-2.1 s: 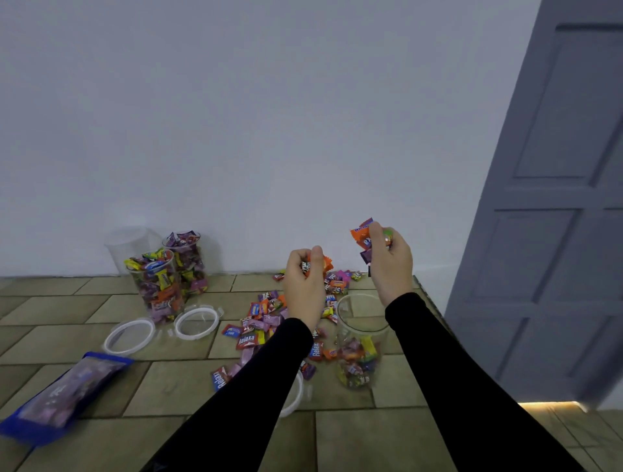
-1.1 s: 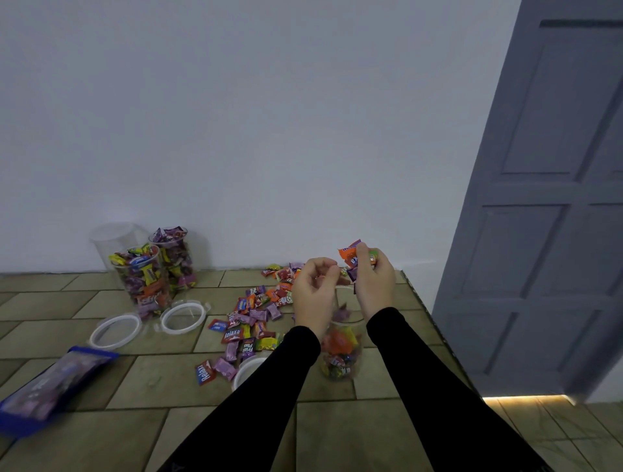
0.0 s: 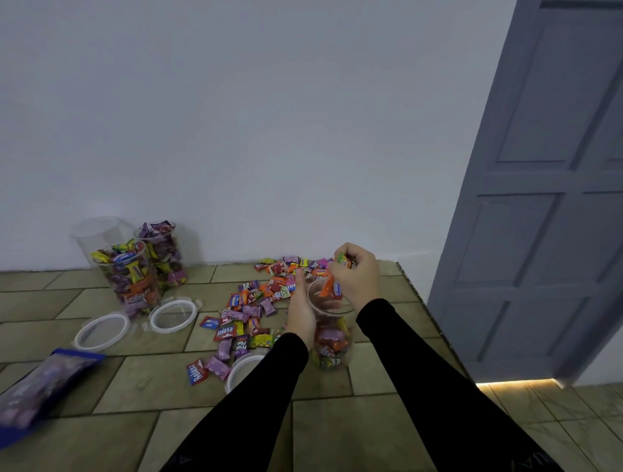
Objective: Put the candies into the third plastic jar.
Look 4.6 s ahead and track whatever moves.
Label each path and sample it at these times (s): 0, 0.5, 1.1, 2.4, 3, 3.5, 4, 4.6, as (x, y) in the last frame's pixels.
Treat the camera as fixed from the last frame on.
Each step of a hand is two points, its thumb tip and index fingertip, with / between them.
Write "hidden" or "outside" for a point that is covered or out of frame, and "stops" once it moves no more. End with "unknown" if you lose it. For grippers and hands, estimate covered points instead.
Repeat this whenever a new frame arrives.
handful of wrapped candies: hidden hidden hidden (221, 338) (227, 325) (221, 318) (227, 293) (280, 252)
handful of wrapped candies: hidden hidden hidden (264, 333) (255, 321) (248, 306) (244, 274) (326, 234)
left hand: (301, 266)/(335, 284) (300, 267)/(332, 285) (302, 264)/(334, 287) (242, 341)/(236, 309) (238, 318)/(233, 318) (230, 315)/(226, 313) (236, 286)/(236, 281) (286, 244)/(283, 242)
right hand: (330, 265)/(336, 267) (332, 245)/(326, 265) (324, 249)/(313, 256) (261, 324)/(266, 309) (236, 326)/(247, 310) (237, 303)/(246, 306) (233, 266)/(236, 268) (316, 222)/(317, 227)

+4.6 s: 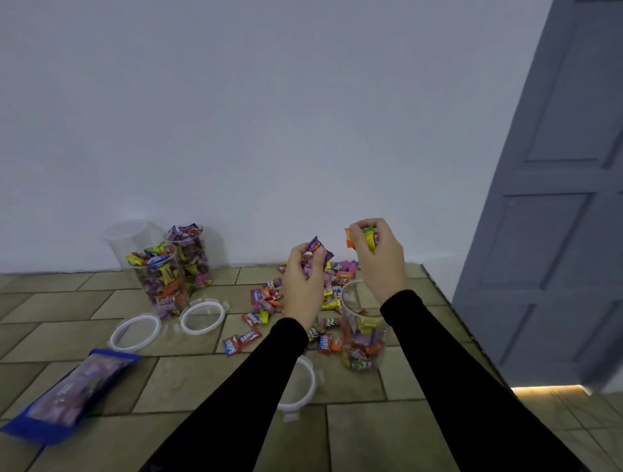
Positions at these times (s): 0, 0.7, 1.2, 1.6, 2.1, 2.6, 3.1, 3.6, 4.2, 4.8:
handful of wrapped candies: (314, 255) (347, 264) (345, 275) (347, 276) hidden hidden hidden hidden hidden hidden
handful of wrapped candies: (363, 237) (392, 251) (387, 251) (386, 251) (386, 253) (381, 257) (376, 272) hidden hidden hidden
left hand: (321, 247)/(317, 245) (353, 258)/(352, 254) (357, 258)/(359, 264) (360, 259)/(365, 268) (338, 267)/(357, 259) (330, 277)/(364, 284) (334, 276)/(368, 284) (333, 275)/(367, 284) (328, 291)/(334, 292) (321, 268)/(307, 260)
right hand: (353, 225)/(353, 230) (389, 234)/(386, 241) (381, 237)/(379, 241) (381, 237)/(379, 241) (383, 238)/(380, 243) (368, 253)/(370, 249) (354, 271)/(361, 272) (363, 264)/(356, 248) (370, 287)/(368, 285) (340, 270)/(345, 264)

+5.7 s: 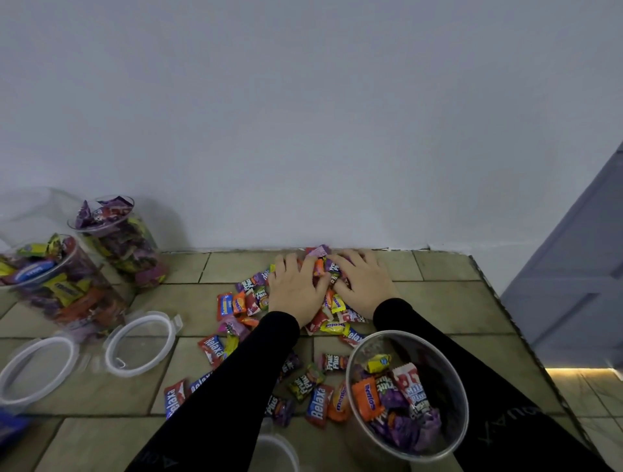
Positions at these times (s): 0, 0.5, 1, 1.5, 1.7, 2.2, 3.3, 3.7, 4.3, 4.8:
handful of wrapped candies: (310, 275) (309, 282) (315, 265) (314, 254) (313, 253) (319, 265) (375, 319) (391, 407) hidden hidden
handful of wrapped candies: (338, 272) (343, 281) (357, 250) (388, 221) (394, 231) (453, 255) (453, 269) (458, 267) (456, 268) (417, 304)
left hand: (326, 269)/(312, 258) (310, 274)/(299, 275) (318, 270)/(311, 274) (316, 248)/(318, 258) (313, 249)/(316, 258) (321, 256)/(333, 268) (369, 315)/(383, 341) (377, 325)/(396, 320) (311, 308)/(370, 297) (328, 324)/(387, 330)
right hand: (337, 277)/(330, 254) (330, 281)/(334, 276) (347, 249)/(342, 252) (378, 217)/(365, 218) (380, 226)/(368, 225) (438, 246)/(419, 255) (438, 260)/(426, 274) (444, 258)/(430, 281) (446, 258)/(433, 281) (407, 288)/(402, 287)

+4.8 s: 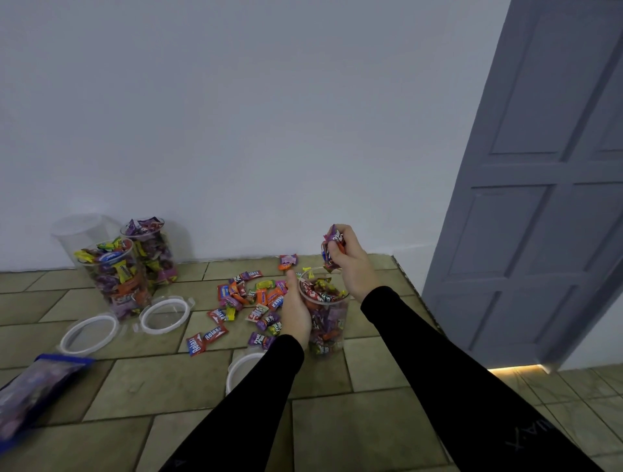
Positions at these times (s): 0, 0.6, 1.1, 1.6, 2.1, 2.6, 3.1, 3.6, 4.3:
handful of wrapped candies: (333, 247) (329, 276) (324, 286) hidden hidden hidden hidden hidden hidden
handful of wrapped candies: hidden hidden hidden hidden hidden (280, 290) (284, 291) (283, 285) (278, 245)
handful of wrapped candies: hidden hidden hidden hidden hidden (303, 274) (300, 283) (302, 281) (321, 235)
left hand: (292, 265)/(327, 277) (291, 268)/(324, 277) (293, 265)/(322, 276) (293, 271)/(327, 284) (284, 265)/(302, 273) (295, 286)/(285, 275) (290, 292)/(286, 275) (285, 288)/(285, 287) (281, 240)/(282, 235)
right hand: (329, 242)/(325, 238) (324, 283)/(312, 270) (314, 287)/(304, 280) (318, 297)/(313, 294) (298, 244)/(302, 253) (309, 263)/(307, 264) (298, 295)/(290, 274) (303, 290)/(297, 282) (317, 229)/(312, 216)

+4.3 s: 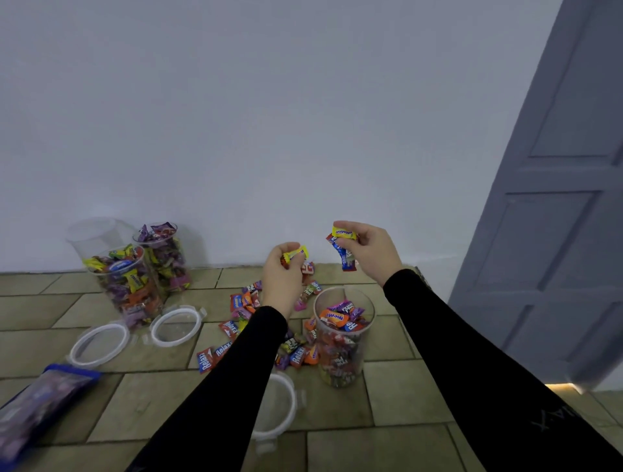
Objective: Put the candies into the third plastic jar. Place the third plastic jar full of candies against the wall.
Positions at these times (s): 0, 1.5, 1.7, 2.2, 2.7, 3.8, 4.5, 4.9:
clear plastic jar of candies: (342, 339) (342, 339) (342, 339) (342, 339) (342, 339) (341, 338) (232, 317) (77, 297)
round white-rimmed lid: (272, 405) (272, 405) (272, 405) (272, 405) (272, 405) (270, 413) (162, 385) (23, 358)
handful of wrapped candies: (343, 247) (342, 282) (344, 292) (340, 305) (337, 309) hidden hidden hidden
left hand: (298, 252)/(300, 245) (302, 286)/(348, 291) (311, 295)/(339, 292) (313, 294)/(340, 295) (313, 293)/(341, 296) (257, 380)/(255, 379) (148, 349)/(156, 340) (12, 346)/(34, 324)
right hand: (338, 241)/(332, 226) (334, 276)/(325, 260) (337, 290)/(324, 277) (338, 299)/(336, 291) (320, 302)/(314, 285) (313, 337)/(350, 302) (202, 324)/(239, 278) (37, 303)/(90, 250)

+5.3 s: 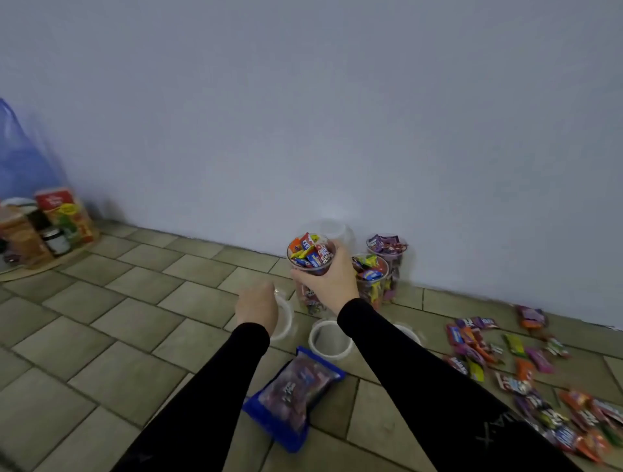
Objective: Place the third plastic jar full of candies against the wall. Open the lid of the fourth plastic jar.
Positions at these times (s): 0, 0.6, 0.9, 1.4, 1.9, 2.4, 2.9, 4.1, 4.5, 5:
round white-rimmed lid: (275, 315) (270, 323) (267, 327) stops
empty clear plastic jar with lid: (332, 236) (332, 236) (332, 236) (332, 236) (324, 240) (324, 200) (437, 230) outside outside (621, 458)
left hand: (262, 293)/(268, 286) (268, 309)/(271, 302) (272, 285)/(274, 280) (295, 256)/(299, 240) (311, 252)/(316, 235) (309, 204)/(307, 169) (427, 234)/(418, 205) outside/(618, 413) outside/(622, 419) outside/(615, 422)
right hand: (294, 275)/(322, 245) (285, 272)/(316, 252) (282, 244)/(306, 220) (319, 231)/(330, 216) (314, 231)/(329, 210) (316, 198)/(334, 163) (455, 187)/(463, 169) outside outside outside

